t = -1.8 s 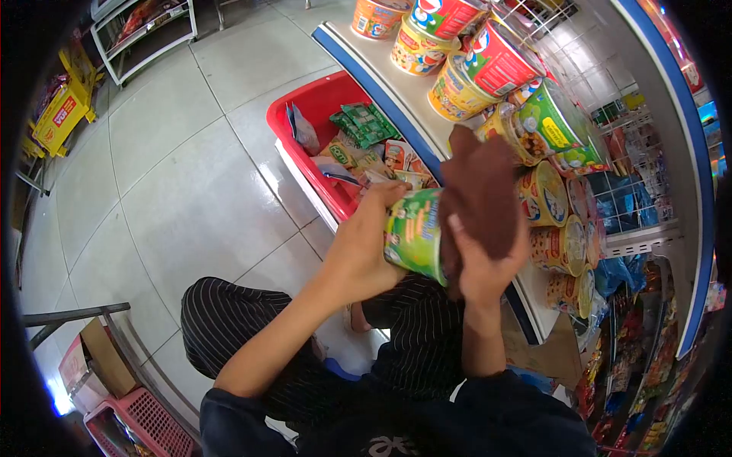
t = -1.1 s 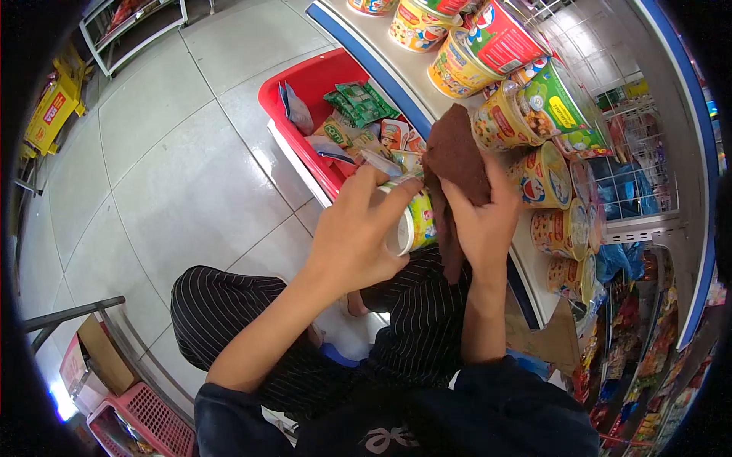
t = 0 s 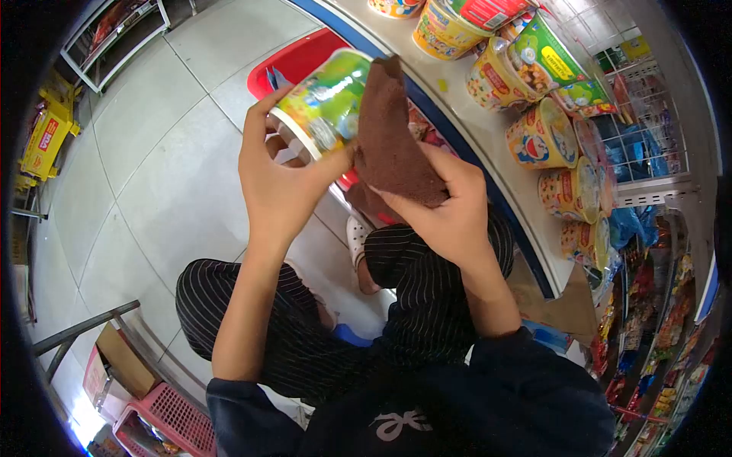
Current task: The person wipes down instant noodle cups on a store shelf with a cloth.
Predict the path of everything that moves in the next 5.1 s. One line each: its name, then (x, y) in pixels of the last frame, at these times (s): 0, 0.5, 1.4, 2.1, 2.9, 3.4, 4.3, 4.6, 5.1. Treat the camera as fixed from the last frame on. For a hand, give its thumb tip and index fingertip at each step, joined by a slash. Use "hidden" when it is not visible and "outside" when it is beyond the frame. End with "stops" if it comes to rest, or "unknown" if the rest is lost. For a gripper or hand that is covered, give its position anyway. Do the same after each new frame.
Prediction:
brown cloth: (391, 143) (468, 132) (502, 123) (669, 217) (631, 164) (584, 189) (444, 101) (457, 77) (474, 72)
green noodle cup: (326, 105) (380, 138) (416, 198) (664, 200) (615, 136) hidden hidden hidden hidden
orange noodle cup: (395, 6) (395, 6) (395, 6) (395, 6) (395, 6) (395, 6) outside outside outside
left hand: (352, 148)/(296, 91) (350, 141)/(396, 161) (430, 260)/(400, 148) (548, 191)/(558, 145) (473, 109)/(469, 102) (579, 211)/(574, 128) (467, 106)/(441, 96) (472, 94)/(451, 87) (485, 92)/(455, 76)
right hand: (388, 191)/(400, 147) (450, 131)/(469, 106) (495, 164)/(520, 89) (638, 230)/(690, 190) (625, 126)/(639, 108) (610, 177)/(609, 157) outside outside outside

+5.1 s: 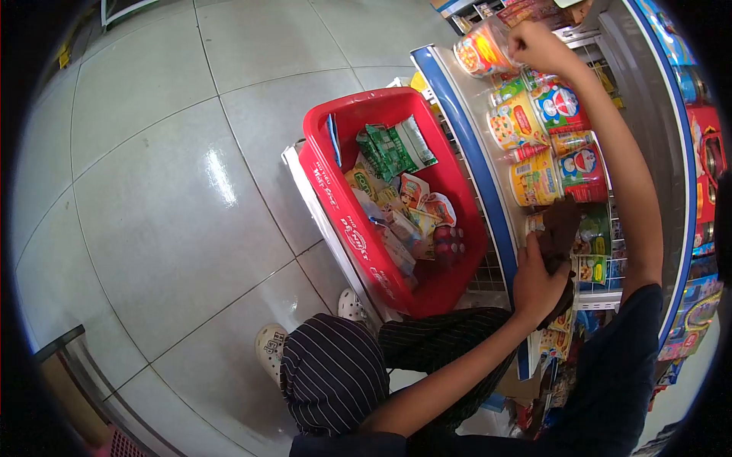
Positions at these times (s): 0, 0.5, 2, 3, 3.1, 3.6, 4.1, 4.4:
brown cloth: (558, 242) (559, 245) (562, 237) (559, 249) (556, 248) (541, 259) (536, 263) (529, 261)
orange noodle cup: (485, 49) (492, 65) hidden hidden hidden hidden hidden hidden
yellow noodle cup: hidden hidden hidden hidden hidden (573, 346) (602, 333) (598, 302)
left hand: (561, 261)/(541, 237) (562, 264)/(541, 237) (565, 261)/(543, 228) (562, 269)/(545, 236) (561, 264)/(537, 227) (553, 265)/(541, 229) (546, 272)/(535, 237) (541, 268)/(529, 230)
right hand: (516, 52)/(516, 49) (467, 56)/(464, 19) (556, 63)/(551, 57) (632, 153)/(625, 131) (635, 254)/(639, 229) (555, 366)/(576, 336) (591, 338)/(603, 342) (592, 307)/(605, 305)

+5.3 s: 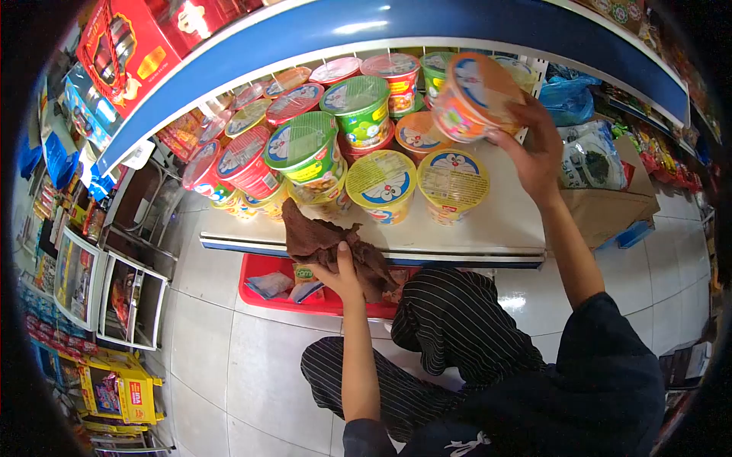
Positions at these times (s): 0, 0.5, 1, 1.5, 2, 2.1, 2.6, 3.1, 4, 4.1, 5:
brown cloth: (332, 246) (335, 246) (334, 245) (337, 243) (334, 243) (335, 244) (337, 244) (465, 230) (480, 244) (483, 240) (484, 236)
orange noodle cup: (475, 99) (422, 100) stops
yellow noodle cup: (453, 184) (452, 187) (373, 153) (369, 148) (453, 162) (488, 149) (500, 112) stops
yellow noodle cup: (382, 186) (382, 186) (382, 186) (381, 191) (455, 206) (485, 193) (492, 159) stops
stacked green and yellow noodle cups: (310, 162) (310, 162) (310, 162) (310, 162) (310, 162) (310, 162) (310, 162) (310, 162) (382, 163) (396, 161) (394, 174)
stacked red and yellow noodle cups: (255, 171) (255, 171) (255, 171) (255, 171) (255, 171) (255, 171) (255, 171) (255, 171) (255, 171) (255, 171) (299, 168)
left hand: (342, 241)/(302, 238) (345, 242)/(309, 239) (345, 242)/(312, 240) (345, 240)/(307, 236) (346, 240)/(307, 240) (347, 239)/(307, 241) (347, 238)/(308, 237) (479, 271)/(458, 235) (418, 207)/(360, 188) (427, 209)/(368, 184) (313, 214)/(270, 207)
right hand: (492, 133)/(511, 104) (459, 222)/(456, 167) (385, 193)/(385, 136) (373, 215)/(415, 135) (441, 228)/(498, 157) (471, 215)/(531, 151) (490, 169)/(531, 111) (462, 274)/(465, 232) (516, 223)/(514, 208) (517, 222)/(515, 207) (510, 211)/(511, 197)

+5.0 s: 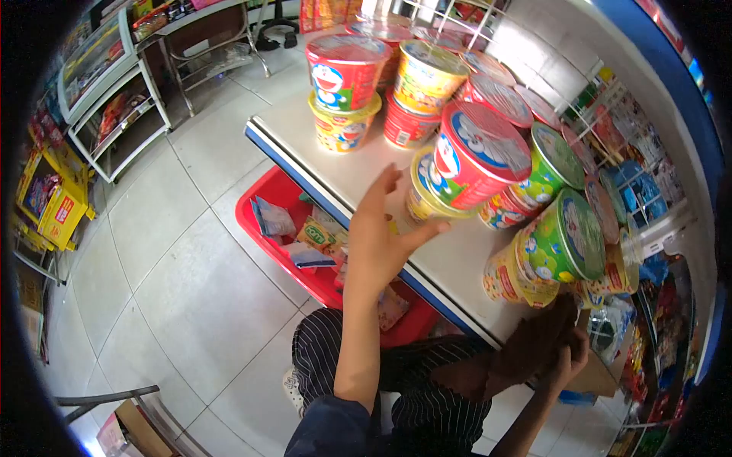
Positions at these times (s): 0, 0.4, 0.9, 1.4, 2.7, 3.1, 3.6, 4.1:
brown cloth: (528, 345) (531, 340) (524, 335) (511, 334) (537, 349) (515, 332) (552, 369) (542, 361)
stacked red and yellow noodle cups: (344, 91) (343, 80) (381, 118) (365, 109) stops
left hand: (440, 226)/(392, 171) (371, 126)/(306, 94) (363, 166)/(321, 136) (351, 264)/(358, 270) (382, 272)/(384, 270) (382, 273)/(384, 273) (393, 275)/(398, 276) (398, 279)/(403, 279)
right hand: (565, 343)/(569, 331) (560, 342)/(567, 327) (556, 338)/(573, 317) (520, 337)/(540, 299) (527, 366)/(547, 338) (516, 316)/(535, 290) (547, 383)/(559, 353) (537, 367)/(557, 333)

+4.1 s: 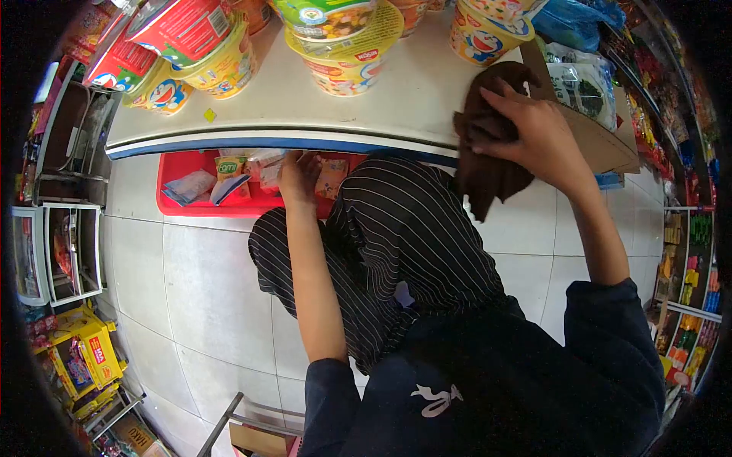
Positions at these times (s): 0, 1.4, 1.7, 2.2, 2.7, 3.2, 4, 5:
brown cloth: (492, 137) (406, 110) (399, 114) (233, 185) (169, 146) (129, 165) (119, 157) (195, 235)
left hand: (292, 148)/(302, 144) (176, 156)/(178, 140) (206, 152)/(189, 150) (223, 180)/(194, 193) (186, 143)/(173, 145) (124, 152)/(123, 158) (120, 161)/(113, 162) (197, 240)/(188, 249)
right hand: (488, 148)/(490, 93) (412, 140)/(404, 86) (406, 132)/(400, 87) (444, 138)/(447, 91) (417, 122)/(412, 112) (423, 114)/(419, 106) (425, 116)/(423, 106) (424, 123)/(416, 112)

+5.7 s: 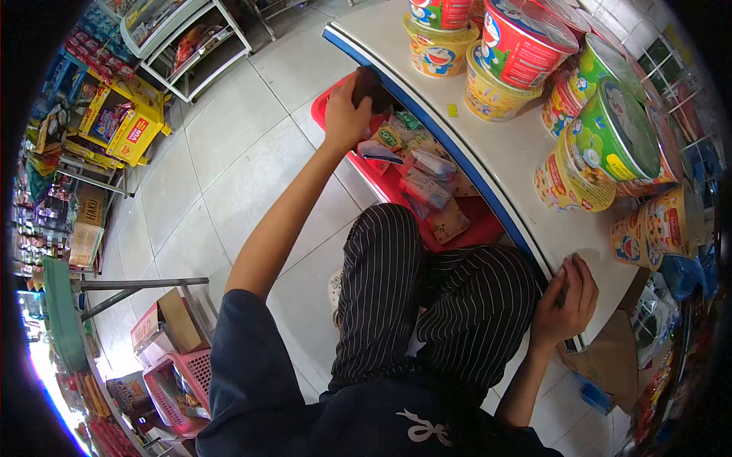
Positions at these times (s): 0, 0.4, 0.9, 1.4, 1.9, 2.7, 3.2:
brown cloth: (369, 89) (374, 106) (349, 81) (340, 72) (371, 108) (500, 236) (614, 359)
left hand: (365, 98)/(357, 74) (354, 83)/(364, 64) (328, 62)/(349, 49) (315, 58)/(330, 36) (348, 95)/(372, 71) (470, 222)/(514, 210) (462, 295)/(472, 272)
right hand: (567, 270)/(571, 260) (566, 270)/(569, 261) (568, 266)/(570, 257) (569, 266)/(572, 259) (568, 267)/(571, 259) (564, 281)/(571, 274) (650, 377)/(672, 366)

